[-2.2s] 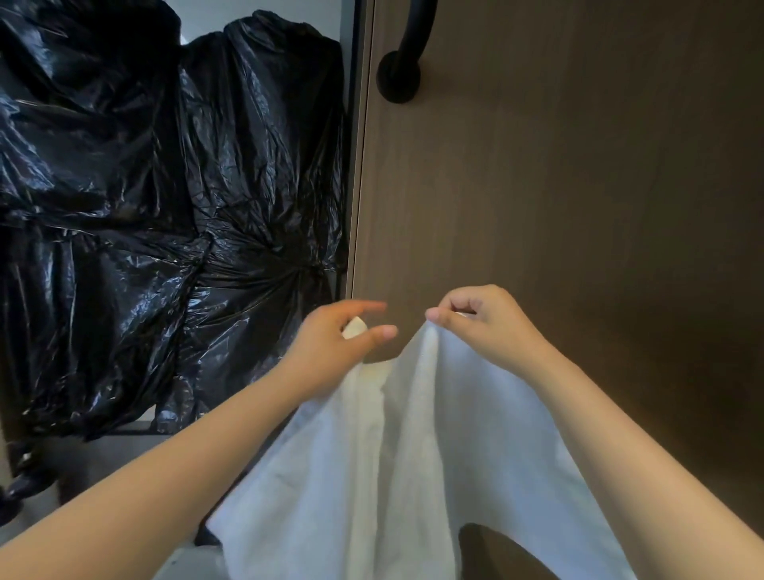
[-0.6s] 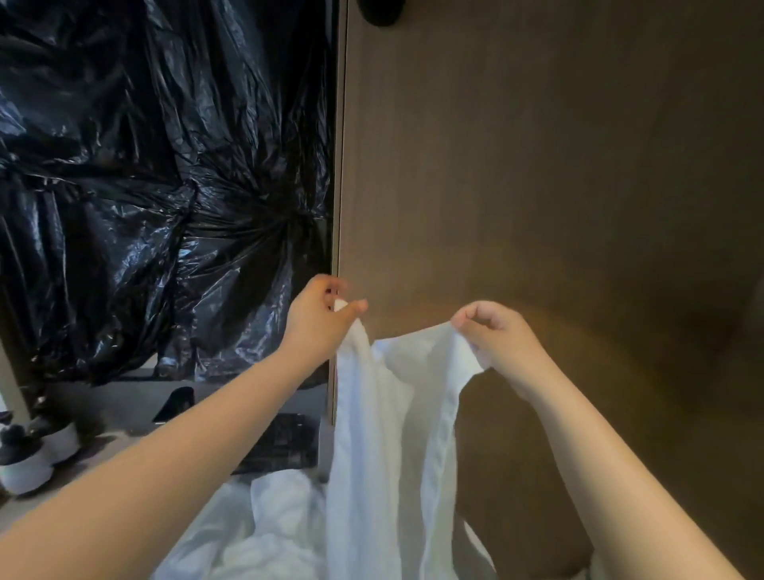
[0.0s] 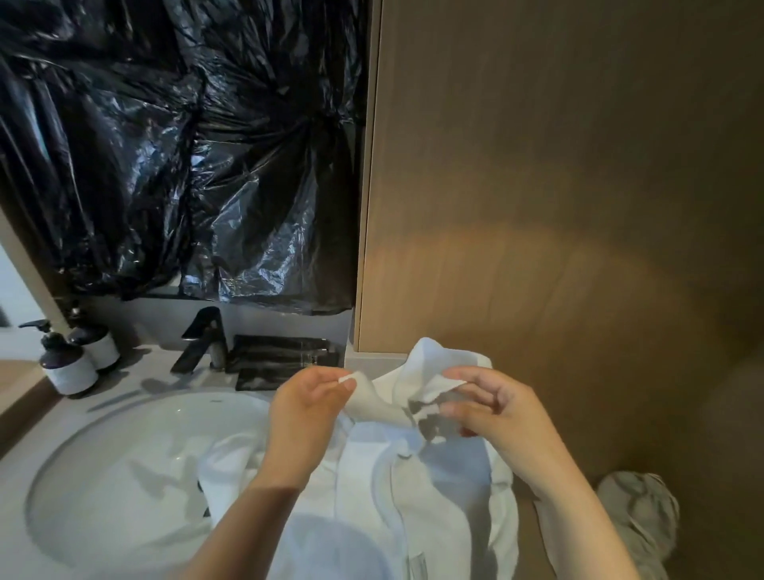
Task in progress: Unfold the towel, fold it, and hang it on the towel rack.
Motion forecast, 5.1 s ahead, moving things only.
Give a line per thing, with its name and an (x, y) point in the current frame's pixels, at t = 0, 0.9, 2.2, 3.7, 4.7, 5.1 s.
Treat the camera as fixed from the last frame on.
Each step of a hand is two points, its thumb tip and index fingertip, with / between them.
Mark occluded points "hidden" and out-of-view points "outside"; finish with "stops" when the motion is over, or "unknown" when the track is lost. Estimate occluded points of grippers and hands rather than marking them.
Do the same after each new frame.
white hand towel: (400, 466) (404, 483) (395, 494) (398, 311) (429, 254) (388, 289)
left hand: (347, 381)/(354, 379) (385, 391)/(392, 387) (381, 400)/(383, 391) (273, 155)/(282, 150) (284, 63)/(285, 48) (368, 131)/(365, 96)
right hand: (441, 406)/(441, 376) (413, 379)/(415, 387) (400, 392)/(409, 405) (554, 204)/(580, 223) (632, 100)/(627, 98) (561, 150)/(567, 140)

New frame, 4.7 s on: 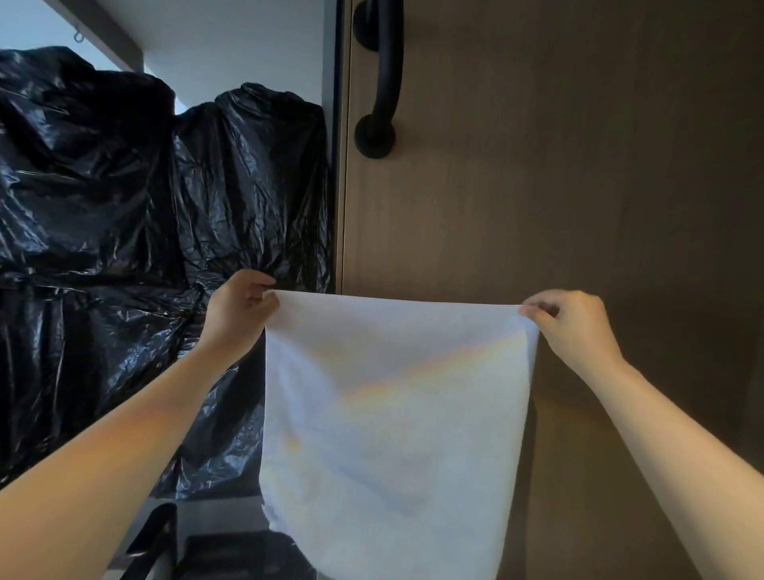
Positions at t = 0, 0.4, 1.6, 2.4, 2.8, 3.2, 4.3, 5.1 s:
white hand towel: (394, 437) (359, 479) (363, 575) outside outside (395, 534) (416, 443) (383, 536)
left hand: (271, 294)/(272, 283) (335, 338)/(332, 314) (379, 487)/(391, 487) (384, 496)/(399, 501) (388, 513)/(382, 520) (374, 492)/(348, 523) (309, 334)/(295, 354) (379, 401)/(374, 401)
right hand: (524, 307)/(521, 303) (485, 342)/(488, 334) (404, 466)/(390, 464) (401, 489)/(394, 480) (413, 465)/(409, 458) (463, 367)/(457, 365) (550, 332)/(545, 330) (471, 398)/(472, 389)

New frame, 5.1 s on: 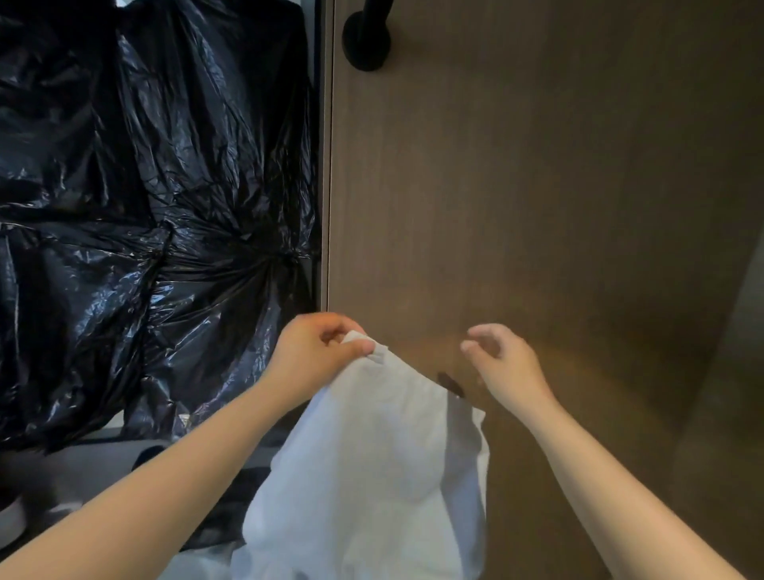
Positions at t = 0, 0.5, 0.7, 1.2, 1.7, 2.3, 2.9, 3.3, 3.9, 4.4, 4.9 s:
white hand towel: (376, 472) (363, 505) (359, 512) (376, 517) (408, 505) (441, 444) (442, 496) (430, 508) (432, 503) (421, 480) (419, 481)
left hand: (371, 344)/(366, 343) (383, 417)/(377, 404) (370, 434)/(372, 436) (394, 447)/(386, 436) (382, 465)/(360, 493) (371, 425)/(371, 421) (349, 494)/(362, 503) (348, 538)/(359, 548) (344, 549)/(341, 563) (282, 454)/(277, 461) (278, 468)/(264, 475)
right hand: (465, 341)/(466, 332) (407, 416)/(409, 441) (403, 423)/(403, 446) (411, 403)/(406, 419) (471, 333)/(463, 354) (521, 279)/(512, 298) (497, 315)/(489, 330) (482, 325)/(476, 341) (494, 329)/(486, 345) (503, 329)/(495, 349) (495, 329)/(486, 349)

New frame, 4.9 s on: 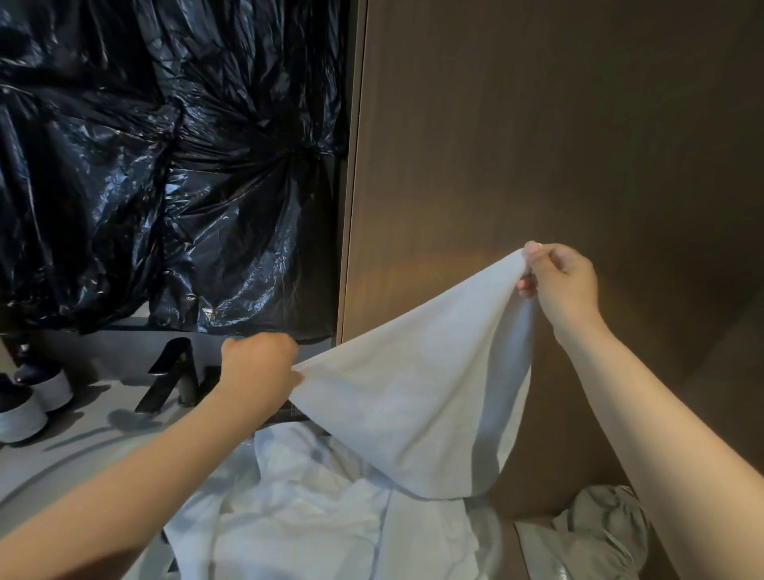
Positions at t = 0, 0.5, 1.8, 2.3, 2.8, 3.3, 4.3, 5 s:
white hand towel: (436, 383) (445, 353) (420, 400) (418, 450) (414, 483) (397, 495) (376, 422) (377, 293)
left hand: (299, 361)/(285, 365) (298, 280)/(302, 290) (334, 272)/(331, 280) (392, 350)/(395, 356) (405, 375)/(416, 373) (383, 387)/(402, 385) (335, 310)/(338, 313) (310, 122)/(317, 141)
right hand: (534, 242)/(520, 263) (562, 225)/(556, 235) (540, 293)/(548, 321) (471, 350)/(474, 349) (441, 384)/(427, 374) (416, 391)/(419, 392) (460, 358)/(472, 364) (487, 155)/(506, 181)

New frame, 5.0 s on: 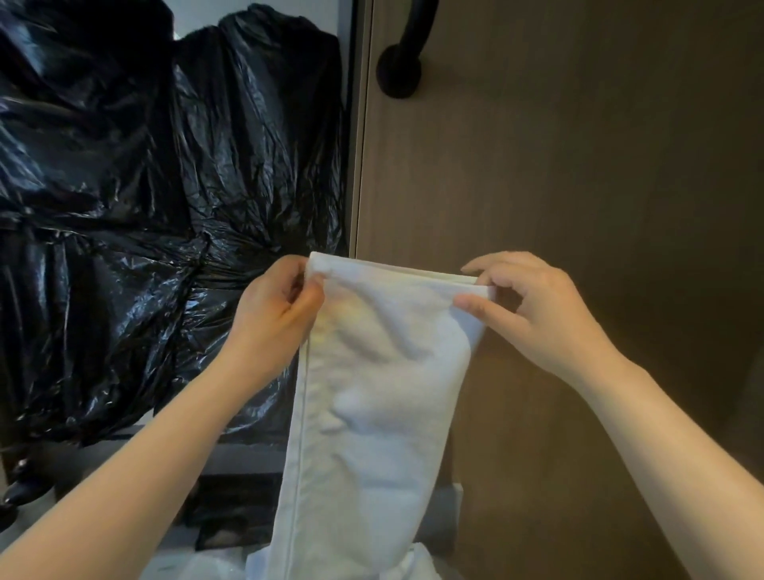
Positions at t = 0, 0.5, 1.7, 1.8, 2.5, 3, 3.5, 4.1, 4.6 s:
white hand towel: (372, 413) (361, 426) (386, 456) (395, 459) (352, 559) outside outside outside outside
left hand: (316, 273)/(321, 283) (312, 276)/(320, 291) (386, 315)/(389, 321) (364, 352)/(369, 356) (335, 441)/(317, 470) outside outside outside outside
right hand: (457, 294)/(476, 310) (456, 309)/(490, 338) (415, 317)/(432, 340) (408, 317)/(427, 340) (470, 388)/(490, 434) outside outside outside outside

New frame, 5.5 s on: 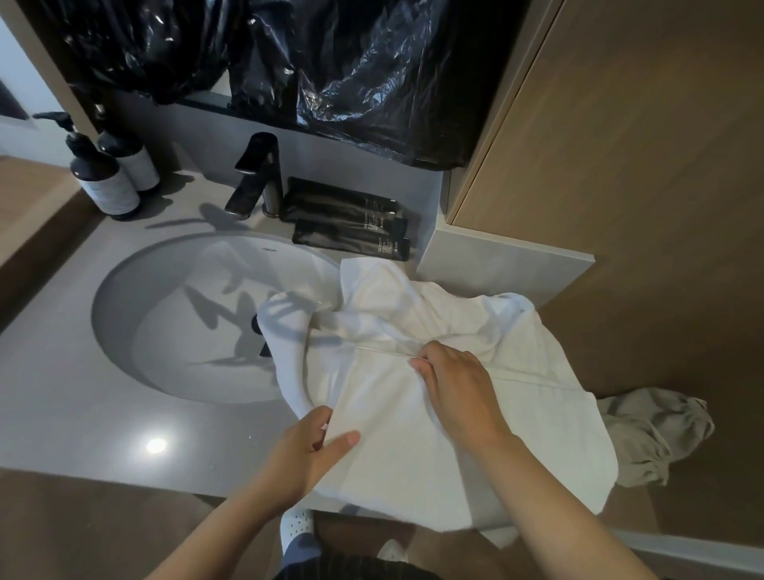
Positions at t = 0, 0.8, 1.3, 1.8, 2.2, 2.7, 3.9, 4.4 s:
white hand towel: (454, 442) (452, 454) (456, 450) (456, 447) (453, 447) (449, 448) (484, 425) (558, 263)
left hand: (357, 430)/(345, 433) (345, 459)/(317, 490) (339, 439)/(324, 478) (344, 437)/(326, 475) (340, 384)/(335, 411) (339, 372)/(334, 400) (459, 360)/(437, 346) (522, 256)/(494, 239)
right hand: (417, 356)/(428, 373) (391, 381)/(411, 386) (393, 384)/(404, 382) (388, 364)/(400, 383) (388, 367)/(394, 384) (465, 383)/(461, 368) (581, 381)/(586, 375) (679, 281)/(681, 279)

